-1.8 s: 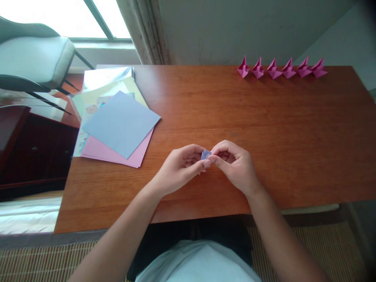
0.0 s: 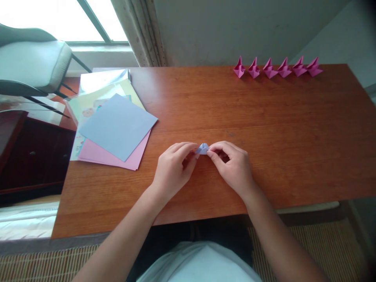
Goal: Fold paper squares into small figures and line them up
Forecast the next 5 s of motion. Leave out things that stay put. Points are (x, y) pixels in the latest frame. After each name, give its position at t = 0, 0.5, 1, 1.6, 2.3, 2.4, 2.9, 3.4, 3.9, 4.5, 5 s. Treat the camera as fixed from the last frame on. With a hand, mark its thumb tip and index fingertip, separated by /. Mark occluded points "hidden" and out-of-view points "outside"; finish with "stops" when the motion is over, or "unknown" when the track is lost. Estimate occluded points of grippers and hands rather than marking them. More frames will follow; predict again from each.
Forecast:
left hand: (195, 154)/(200, 150) (197, 155)/(204, 154) (199, 149)/(200, 153) (198, 147)/(202, 146) (199, 148)/(201, 146) (199, 148)/(200, 148) (200, 148)/(200, 151) (199, 147)/(201, 146) (199, 149)/(202, 140) (201, 150)/(201, 151) (204, 149)/(201, 151)
right hand: (210, 152)/(209, 155) (209, 154)/(205, 157) (208, 151)/(205, 154) (209, 150)/(208, 152) (209, 151)/(208, 154) (209, 150)/(209, 153) (210, 150)/(210, 155) (210, 150)/(211, 152) (209, 148)/(208, 149) (204, 149)/(205, 145) (203, 148)/(206, 160)

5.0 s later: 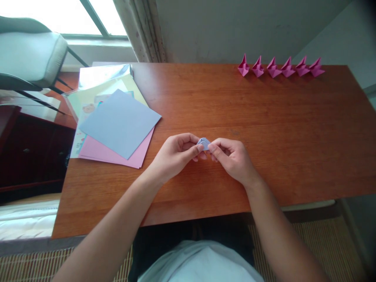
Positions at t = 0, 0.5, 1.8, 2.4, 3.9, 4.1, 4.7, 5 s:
left hand: (210, 146)/(206, 148) (211, 149)/(206, 150) (209, 150)/(200, 157) (211, 151)/(202, 159) (210, 151)/(205, 152) (208, 150)/(203, 152) (205, 147)/(203, 149) (197, 143)/(202, 143)
right hand: (209, 146)/(211, 158) (206, 148)/(205, 157) (212, 148)/(211, 157) (211, 150)/(212, 157) (210, 149)/(209, 155) (209, 149)/(207, 149) (208, 150)/(207, 151) (211, 147)/(208, 147)

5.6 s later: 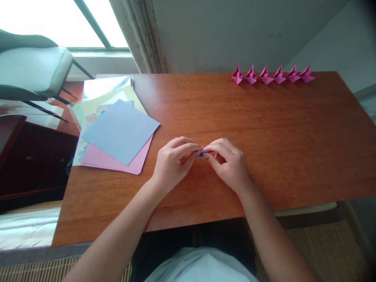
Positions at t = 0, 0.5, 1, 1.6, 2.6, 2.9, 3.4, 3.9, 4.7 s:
light blue origami boat: (201, 154) (202, 151) (203, 144) (205, 144) (202, 141) (202, 142) (229, 123) (250, 93) (240, 91)
left hand: (197, 150)/(202, 151) (194, 150)/(201, 150) (189, 144)/(189, 144) (189, 144)/(189, 144) (183, 142)/(188, 138) (183, 144)/(188, 139) (184, 147)/(187, 149) (189, 150)/(192, 150) (190, 151)/(194, 149)
right hand: (205, 153)/(204, 154) (209, 152)/(205, 153) (219, 146)/(218, 149) (220, 146)/(221, 149) (212, 148)/(211, 146) (213, 148)/(213, 145) (241, 136)/(237, 139) (254, 104)/(252, 109) (243, 103)/(243, 110)

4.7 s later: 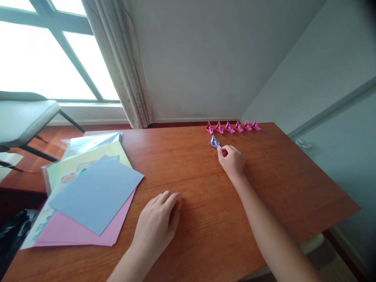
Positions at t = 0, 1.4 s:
left hand: (177, 203)/(181, 200) (136, 199)/(125, 183)
right hand: (220, 149)/(221, 154) (194, 184)/(198, 191)

